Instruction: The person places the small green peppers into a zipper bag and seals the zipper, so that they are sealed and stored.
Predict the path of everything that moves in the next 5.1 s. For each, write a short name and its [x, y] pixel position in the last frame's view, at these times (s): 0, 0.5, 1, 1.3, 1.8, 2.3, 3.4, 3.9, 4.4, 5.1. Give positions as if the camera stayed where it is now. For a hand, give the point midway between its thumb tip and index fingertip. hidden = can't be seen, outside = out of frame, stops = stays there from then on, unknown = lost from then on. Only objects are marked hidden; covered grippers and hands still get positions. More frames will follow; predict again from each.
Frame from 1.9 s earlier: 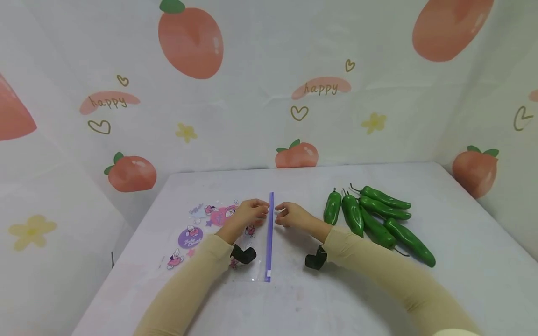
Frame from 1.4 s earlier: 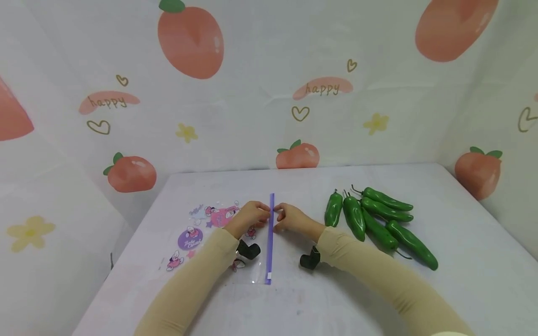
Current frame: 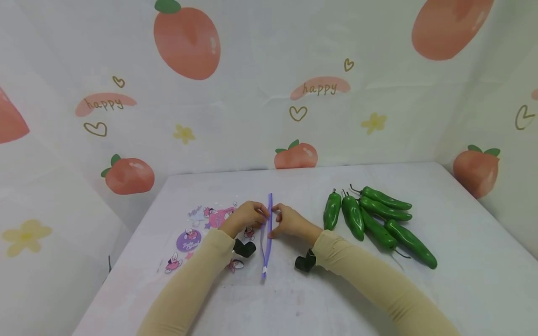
left hand: [264, 221] [265, 224] [264, 223] [254, 211] [240, 202] [238, 199] [251, 210] stops
right hand: [267, 224] [267, 224] [266, 224] [266, 224] [264, 224] [263, 224] [264, 225] [269, 218] [302, 187] [329, 194]

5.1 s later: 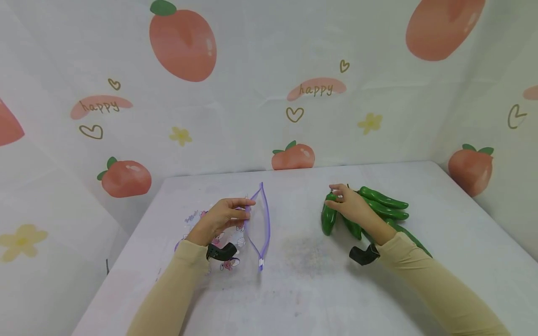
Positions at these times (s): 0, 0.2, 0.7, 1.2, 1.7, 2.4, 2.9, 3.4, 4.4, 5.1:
green pepper: [329, 214] [328, 214] [326, 215] [325, 216] [326, 217] [322, 204] [309, 208] [291, 228] [277, 239] [272, 239]
right hand: [326, 194] [325, 198] [318, 206] [318, 211] [319, 213] [315, 199] [302, 204] [284, 227] [274, 242] [273, 242]

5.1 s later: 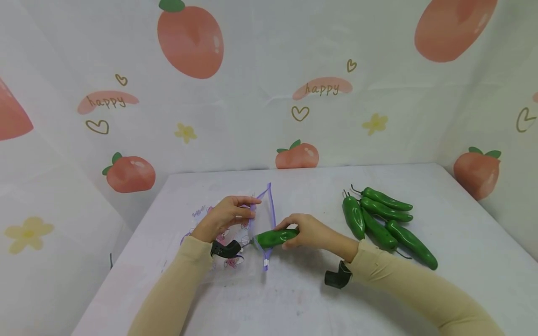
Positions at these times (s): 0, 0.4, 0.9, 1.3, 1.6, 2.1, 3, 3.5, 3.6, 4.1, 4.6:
green pepper: [276, 238] [272, 238] [265, 237] [259, 238] stops
right hand: [277, 241] [277, 239] [275, 238] [270, 238] [266, 240] [265, 245] [269, 236] [294, 203] [302, 196] [335, 191] [345, 202]

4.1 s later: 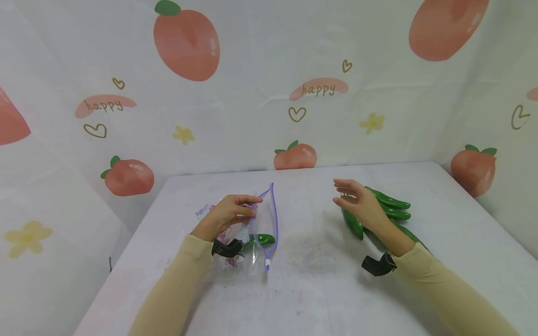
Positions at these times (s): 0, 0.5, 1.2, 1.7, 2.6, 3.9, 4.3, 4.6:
green pepper: [352, 221] [350, 217] [342, 220] [335, 223] [335, 223] [327, 215] [318, 216] [312, 220]
right hand: [332, 191] [343, 201] [335, 207] [334, 213] [334, 217] [326, 209] [319, 211] [312, 215]

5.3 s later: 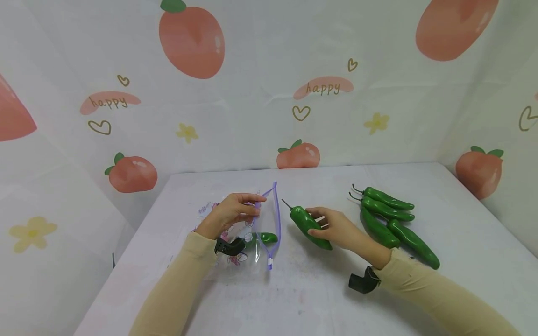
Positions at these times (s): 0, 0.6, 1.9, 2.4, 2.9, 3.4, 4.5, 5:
green pepper: [309, 227] [303, 234] [290, 242] [285, 241] [282, 241] [278, 240] [266, 237] [264, 237]
right hand: [305, 223] [298, 231] [288, 246] [288, 245] [285, 245] [282, 245] [275, 241] [273, 242]

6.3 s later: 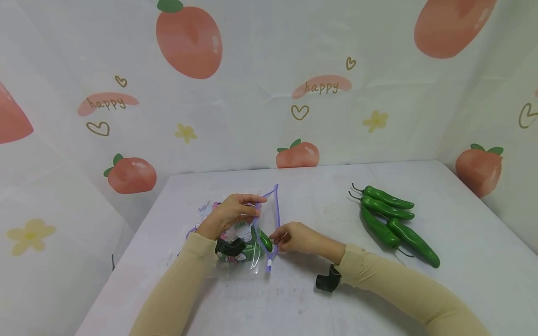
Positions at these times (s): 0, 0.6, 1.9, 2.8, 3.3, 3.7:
right hand: [273, 247] [282, 220] [350, 189] [365, 213] [363, 221] [364, 227]

